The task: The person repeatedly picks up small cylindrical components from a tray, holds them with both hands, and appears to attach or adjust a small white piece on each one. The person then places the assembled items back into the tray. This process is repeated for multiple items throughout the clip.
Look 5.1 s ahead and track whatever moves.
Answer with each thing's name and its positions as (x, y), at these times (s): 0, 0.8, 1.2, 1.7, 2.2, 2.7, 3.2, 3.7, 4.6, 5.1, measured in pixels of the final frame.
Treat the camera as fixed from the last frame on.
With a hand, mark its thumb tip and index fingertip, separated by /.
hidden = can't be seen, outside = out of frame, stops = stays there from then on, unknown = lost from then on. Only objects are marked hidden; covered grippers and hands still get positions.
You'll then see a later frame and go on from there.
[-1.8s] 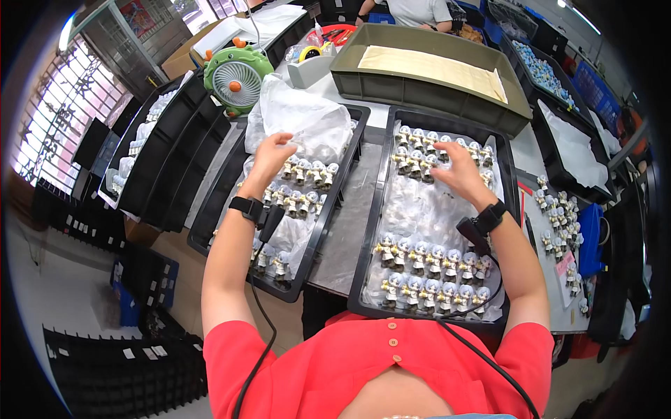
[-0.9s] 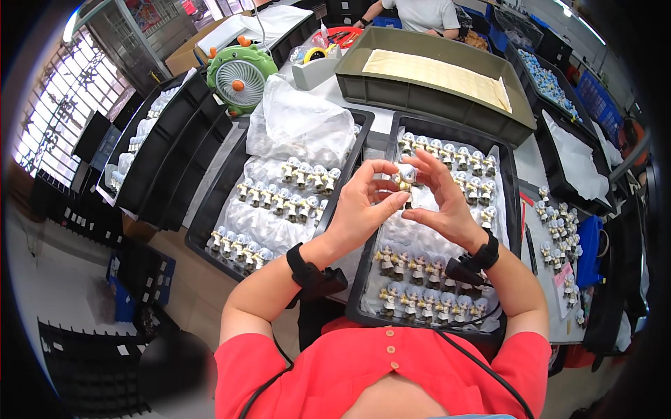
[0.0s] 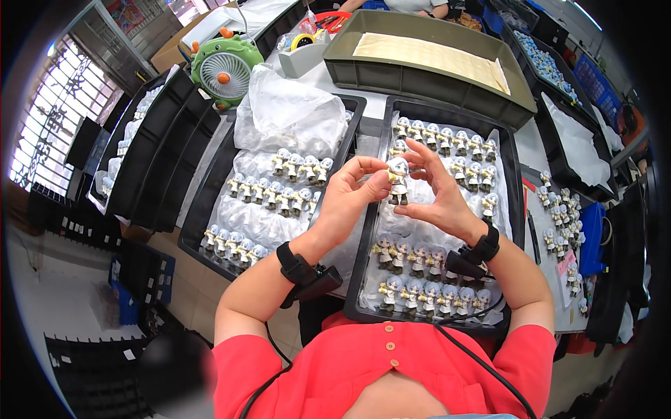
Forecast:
small white-haired figurine: (398, 181) (395, 190) (396, 188) (396, 183) (383, 172) (260, 156) (269, 157) stops
small white-haired figurine: (458, 170) (458, 170) (458, 170) (458, 170) hidden hidden hidden (459, 164) (427, 159) (404, 180)
left hand: (383, 174)/(385, 167) (394, 184)/(403, 169) (386, 172)/(405, 162) (380, 169)/(401, 156) (380, 171)/(388, 149) (264, 160)/(258, 147) (272, 156)/(268, 149) (340, 148)/(341, 128) (401, 192)/(401, 162) (410, 199)/(402, 161)
right hand: (398, 211)/(410, 139) (395, 218)/(404, 153) (397, 219)/(408, 143) (400, 214)/(404, 149) (403, 209)/(403, 157) (425, 166)/(424, 140) (450, 139)/(448, 123) (459, 170)/(457, 153) (427, 170)/(427, 142) (402, 198)/(403, 163)

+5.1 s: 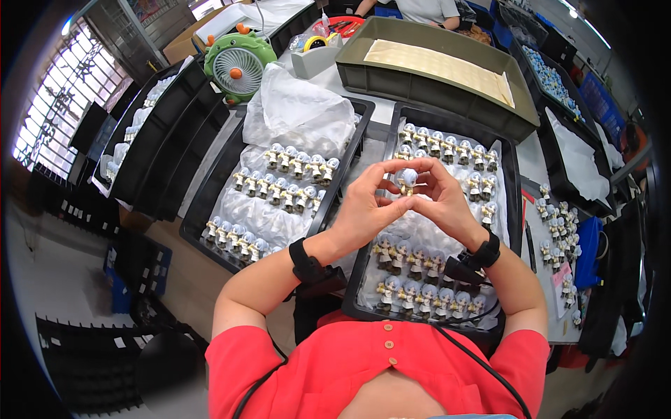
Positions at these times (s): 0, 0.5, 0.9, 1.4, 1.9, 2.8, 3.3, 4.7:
small white-haired figurine: (408, 182) (402, 181) (400, 183) (396, 190) (396, 189) (391, 183) (392, 179) (389, 168)
left hand: (413, 201)/(407, 164) (394, 177)/(394, 156) (392, 176)/(400, 158) (392, 182)/(409, 159) (386, 178)/(409, 160) (379, 179)/(395, 158) (381, 177)/(392, 155) (394, 180)/(386, 143)
right hand: (405, 200)/(408, 167) (403, 215)/(401, 159) (403, 213)/(409, 157) (397, 222)/(415, 150) (398, 220)/(410, 154) (401, 215)/(412, 178) (409, 202)/(416, 182) (412, 186)/(415, 177)

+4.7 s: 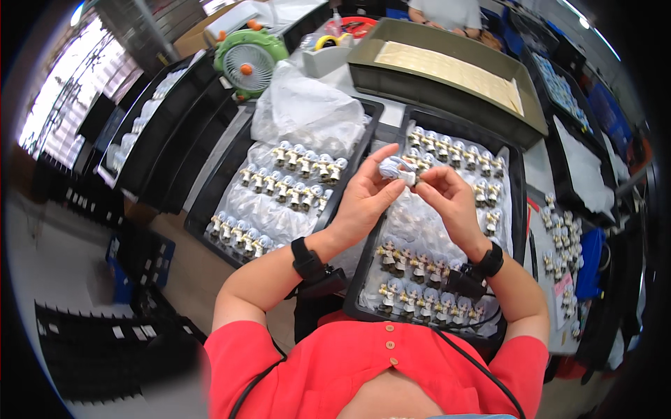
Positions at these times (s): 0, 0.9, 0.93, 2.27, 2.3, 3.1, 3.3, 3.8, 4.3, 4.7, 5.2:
small white-haired figurine: (398, 171) (274, 147) stops
small white-haired figurine: (480, 192) hidden hidden (438, 177) (433, 181) (405, 193) (406, 190) (404, 184) (399, 181) (403, 181) (406, 182)
left hand: (403, 183)/(397, 146) (275, 151)/(271, 136) (276, 149)/(272, 134) (417, 200)/(421, 171) (416, 197)/(419, 170) (397, 180)/(411, 177) (397, 179)/(409, 176) (392, 178)/(401, 158) (388, 175)/(395, 159) (392, 176)/(401, 152) (391, 173)/(398, 159)
right hand: (421, 190)/(423, 181) (428, 185)/(428, 173) (428, 184)/(428, 173) (433, 186)/(438, 147) (430, 190)/(435, 150) (402, 226)/(411, 169) (405, 221)/(411, 171) (407, 215)/(422, 196) (411, 206)/(420, 195) (424, 188)/(412, 188) (427, 190)/(408, 185)

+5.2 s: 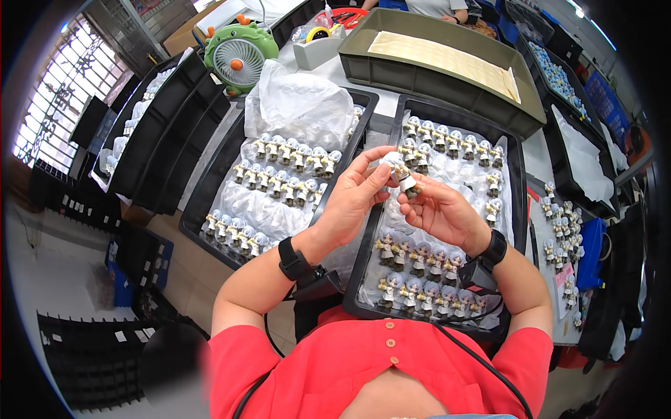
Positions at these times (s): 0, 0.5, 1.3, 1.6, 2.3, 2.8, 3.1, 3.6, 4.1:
left hand: (385, 165)/(392, 150) (389, 169)/(390, 156) (390, 180)/(394, 143) (395, 183)/(398, 143) (400, 199)/(392, 134) (389, 191)/(389, 135) (382, 177)/(390, 145) (387, 181)/(388, 137) (401, 198)/(398, 141)
right hand: (422, 181)/(403, 176) (420, 184)/(400, 179) (416, 188)/(418, 171) (405, 206)/(419, 181) (404, 198)/(412, 182) (404, 199)/(412, 184) (406, 196)/(413, 184) (408, 196)/(415, 181) (410, 193)/(416, 178)

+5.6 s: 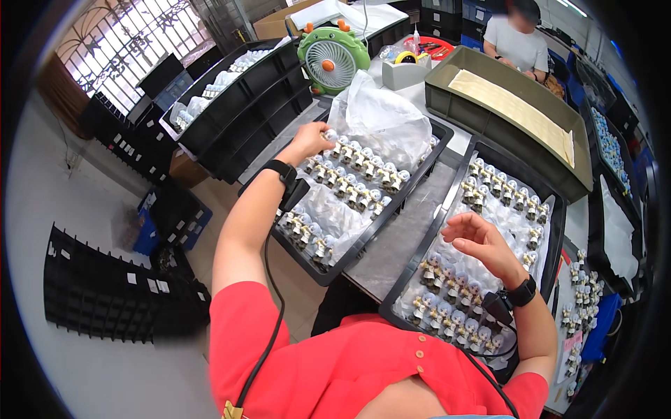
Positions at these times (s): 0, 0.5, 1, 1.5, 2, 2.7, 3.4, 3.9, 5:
thin white wrapping sheet: (380, 119) (380, 119) (380, 119) (380, 119) (389, 120) (315, 172) (333, 191) (322, 199) (330, 201)
left hand: (334, 145)/(329, 134) (327, 136)/(326, 136) (330, 137)/(329, 135) (333, 129)/(333, 121) (374, 98)/(377, 80) (285, 211)/(294, 182) (324, 127)/(323, 114) (324, 137)/(334, 127) (346, 223)/(358, 183)
right hand: (456, 242)/(450, 224) (457, 243)/(451, 227) (454, 247)/(447, 232) (455, 248)/(450, 235) (459, 247)/(455, 236) (446, 228)/(441, 215) (392, 188)/(370, 165) (357, 231)/(367, 224) (484, 221)/(483, 210)

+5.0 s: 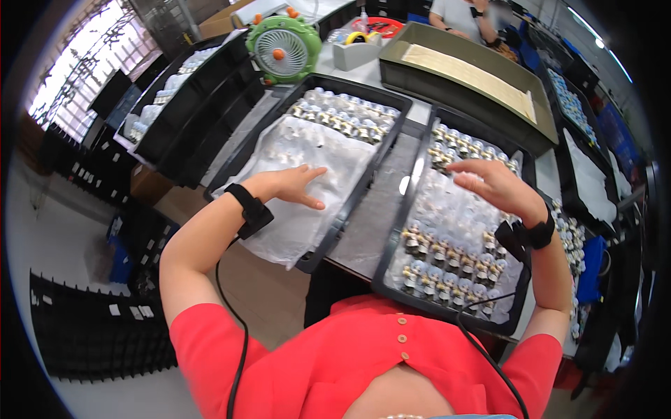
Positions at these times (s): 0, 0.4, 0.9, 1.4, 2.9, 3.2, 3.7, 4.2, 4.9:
small white-haired figurine: (447, 159) (447, 159) (447, 152) (431, 178) (434, 180) (434, 182) (333, 154) (349, 179) (349, 181)
left hand: (317, 208)/(321, 166) (339, 181)/(336, 160) (426, 168)/(423, 134) (433, 183)/(429, 149) (426, 163)/(445, 163) (431, 165)/(441, 163) (352, 154)/(344, 147) (353, 181)/(351, 170) (347, 185)/(346, 173)
right hand: (458, 180)/(453, 171) (461, 175)/(461, 154) (450, 176)/(454, 125) (433, 204)/(446, 147) (431, 210)/(445, 157) (433, 211)/(443, 161) (444, 191)/(444, 170) (459, 176)/(457, 156) (436, 167)/(437, 137)

